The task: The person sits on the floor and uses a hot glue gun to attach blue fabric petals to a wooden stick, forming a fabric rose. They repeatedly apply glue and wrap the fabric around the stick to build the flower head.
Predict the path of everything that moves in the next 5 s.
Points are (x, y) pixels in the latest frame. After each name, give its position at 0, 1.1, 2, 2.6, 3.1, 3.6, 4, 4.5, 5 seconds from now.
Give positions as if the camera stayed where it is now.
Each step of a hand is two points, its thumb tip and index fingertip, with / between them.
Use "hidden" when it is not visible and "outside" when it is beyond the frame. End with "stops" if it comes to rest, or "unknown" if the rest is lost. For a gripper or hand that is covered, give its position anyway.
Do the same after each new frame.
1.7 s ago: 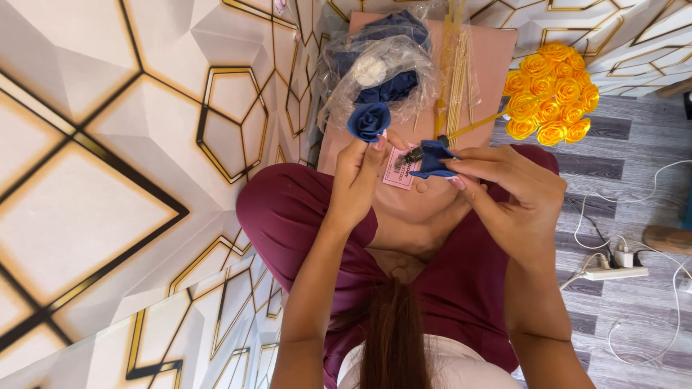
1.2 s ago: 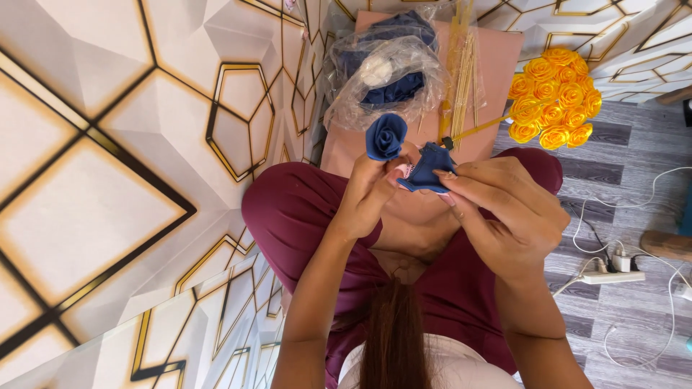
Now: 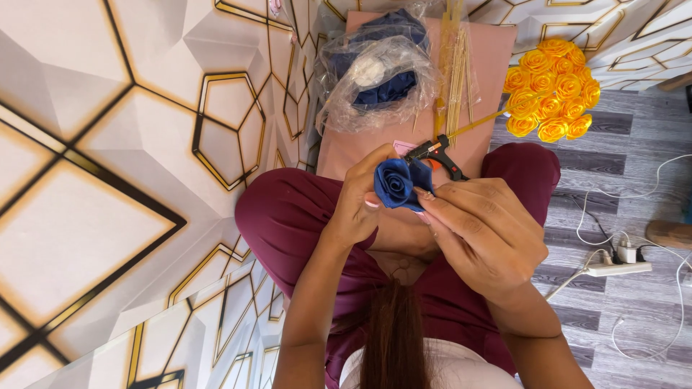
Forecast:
blue fabric rose on a wooden stick: (393, 184) (384, 194) (408, 203) (410, 201) (408, 202) (397, 207) (392, 204) (373, 170) (393, 179)
left hand: (367, 201)/(413, 193) (365, 196)/(389, 198) (382, 201)/(400, 200) (385, 195)/(403, 199) (384, 193)/(400, 201) (383, 178)/(402, 202) (382, 176)/(412, 196) (399, 178)/(388, 203) (406, 184)/(403, 210)
right hand: (421, 204)/(425, 199) (415, 211)/(427, 199) (434, 189)/(440, 154) (433, 191)/(438, 156) (441, 188)/(431, 158) (400, 217)/(416, 161) (400, 212)/(417, 163) (398, 196)/(408, 149) (395, 202)/(393, 172)

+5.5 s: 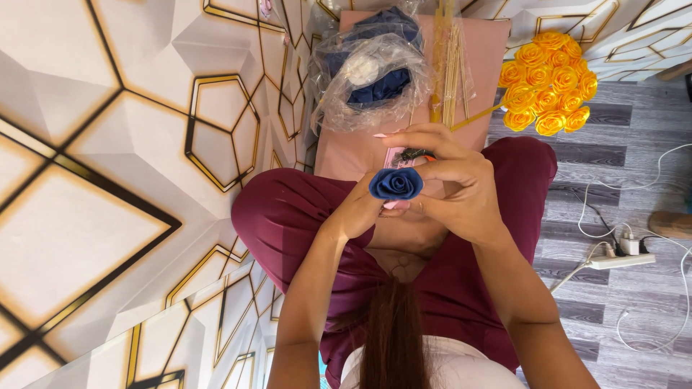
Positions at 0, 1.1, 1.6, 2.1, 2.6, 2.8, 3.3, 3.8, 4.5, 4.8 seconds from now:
blue fabric rose on a wooden stick: (396, 184) (401, 181) (407, 178) (402, 176) (411, 184) (403, 176) (399, 173) (419, 171) (417, 178) (414, 173)
left hand: (403, 183)/(397, 212) (400, 171)/(387, 203) (397, 171)/(385, 198) (408, 174)/(430, 191) (414, 196)/(386, 213) (422, 185)/(391, 209) (417, 184)/(395, 209) (402, 181)/(424, 179) (407, 181)/(426, 185) (404, 189)/(421, 189)
right hand: (392, 208)/(397, 187) (402, 196)/(409, 186) (411, 187)/(411, 187) (428, 194)/(427, 173) (420, 184)/(418, 196) (424, 195)/(413, 183) (394, 202)/(393, 180) (415, 202)/(410, 173) (416, 196)/(421, 181) (414, 212)/(406, 155)

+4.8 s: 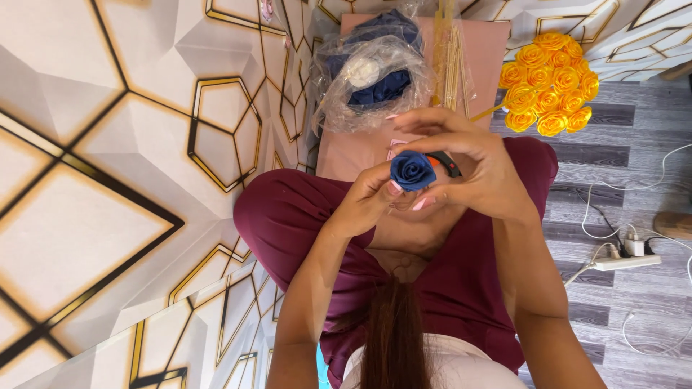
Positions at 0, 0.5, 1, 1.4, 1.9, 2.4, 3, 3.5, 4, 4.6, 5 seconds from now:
blue fabric rose on a wooden stick: (412, 171) (416, 177) (422, 195) (420, 191) (423, 187) (433, 193) (438, 202) (448, 184) (442, 200) (400, 163) (369, 139)
left hand: (402, 187)/(419, 187) (403, 183)/(428, 175) (413, 199)/(421, 175) (405, 186)/(421, 169) (403, 182)/(414, 166) (410, 186)/(425, 173) (410, 200)/(433, 178) (419, 191)/(430, 182) (411, 185)/(428, 184) (404, 174)/(408, 179) (385, 165)/(393, 162)
right hand: (411, 209)/(402, 152) (403, 210)/(394, 164) (392, 208)/(380, 189) (471, 179)/(476, 145) (454, 216)/(457, 202) (487, 129)/(479, 135) (480, 132)/(477, 147) (454, 145)/(450, 146) (528, 135)/(549, 91) (428, 202)/(434, 159) (376, 209)/(373, 196)

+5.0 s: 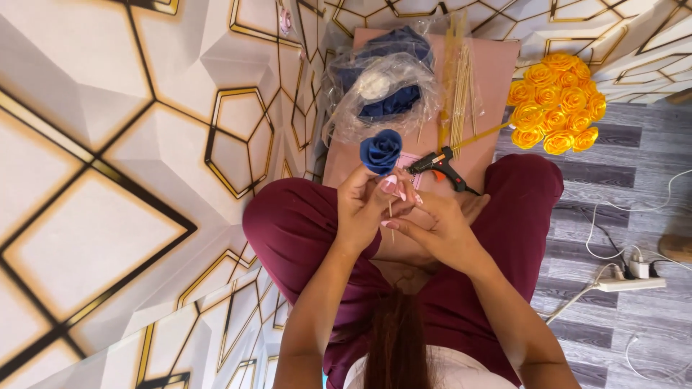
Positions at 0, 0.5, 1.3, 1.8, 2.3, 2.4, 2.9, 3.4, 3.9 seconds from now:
blue fabric rose on a wooden stick: (381, 152) (403, 139) (398, 141) (428, 116) (445, 112) (425, 129) (312, 141) (315, 137) (371, 137)
left hand: (395, 178)/(403, 176) (396, 184)/(385, 189) (384, 185)/(376, 190) (250, 272)/(258, 271) (306, 282)/(278, 266) (344, 271)/(334, 242) (337, 134)/(354, 166) (368, 149)/(369, 154) (403, 143)/(401, 132)
right hand: (384, 221)/(381, 208) (404, 210)/(407, 203) (408, 214)/(411, 208) (422, 200)/(425, 194) (434, 186)/(437, 179) (417, 196)/(419, 189) (393, 114)/(394, 100) (392, 94)/(393, 87) (413, 129)/(419, 117)

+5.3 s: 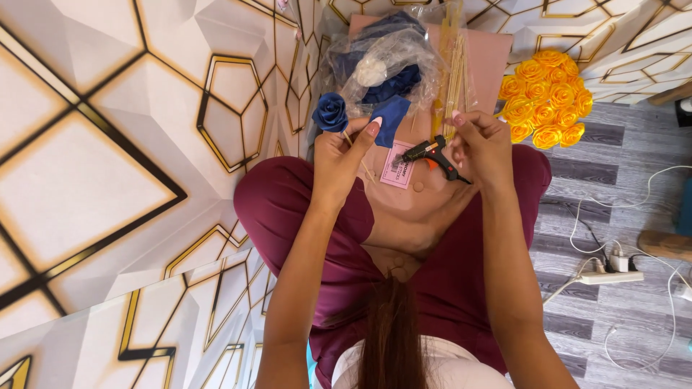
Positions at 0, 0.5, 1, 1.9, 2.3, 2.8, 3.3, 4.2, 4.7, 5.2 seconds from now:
blue fabric rose on a wooden stick: (330, 112) (330, 117) (337, 121) (337, 123) (333, 122) (327, 122) (328, 124) (335, 126) stops
blue fabric petal: (388, 119) (386, 119) (384, 118) (385, 122) (385, 122) (385, 123) (387, 127) (389, 131) (391, 132) (394, 134)
black and orange hot glue gun: (431, 151) (429, 150) (472, 117) (453, 113) (456, 114) (460, 117) (466, 107) (482, 93) (486, 88) (482, 84)
right hand: (455, 118)/(453, 122) (425, 166)/(446, 153) (460, 134)/(477, 120) (446, 127)/(479, 107) (450, 130)/(482, 111) (453, 132)/(486, 113) (459, 123)/(493, 105) (471, 111)/(510, 94) (476, 107)/(514, 89) (472, 103)/(510, 86)

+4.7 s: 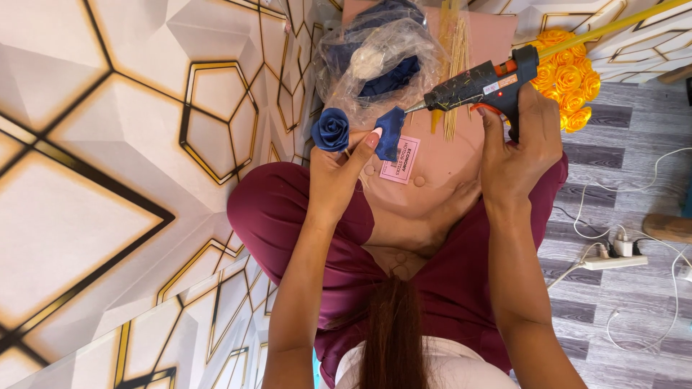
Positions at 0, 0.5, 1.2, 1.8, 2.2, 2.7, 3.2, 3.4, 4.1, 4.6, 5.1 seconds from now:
blue fabric rose on a wooden stick: (331, 130) (333, 131) (327, 123) (333, 116) (353, 124) (356, 123) (356, 136) (372, 156) (344, 169) (342, 148) (365, 183)
blue fabric petal: (389, 133) (392, 134) (381, 122) (413, 146) (427, 170) (438, 179) (449, 177) (428, 184) (419, 188) (444, 177) (412, 207)
black and orange hot glue gun: (491, 86) (487, 83) (432, 141) (429, 144) (426, 148) (419, 157) stops
left hand: (377, 134)/(383, 134) (377, 137)/(383, 135) (368, 130)/(375, 120) (399, 151)/(396, 139) (414, 175)/(409, 138) (404, 169)/(404, 139) (410, 181)/(405, 143) (426, 207)/(422, 154) (412, 202)/(406, 150) (374, 162)/(391, 139) (365, 182)/(390, 162)
right hand: (479, 102)/(521, 82) (476, 98)/(517, 79) (426, 153)/(447, 139) (402, 140)/(385, 130) (424, 161)/(400, 161) (435, 172)/(425, 170) (467, 184)/(466, 173) (443, 193)/(445, 182) (428, 206)/(435, 193) (455, 192)/(464, 186) (418, 221)/(427, 218)

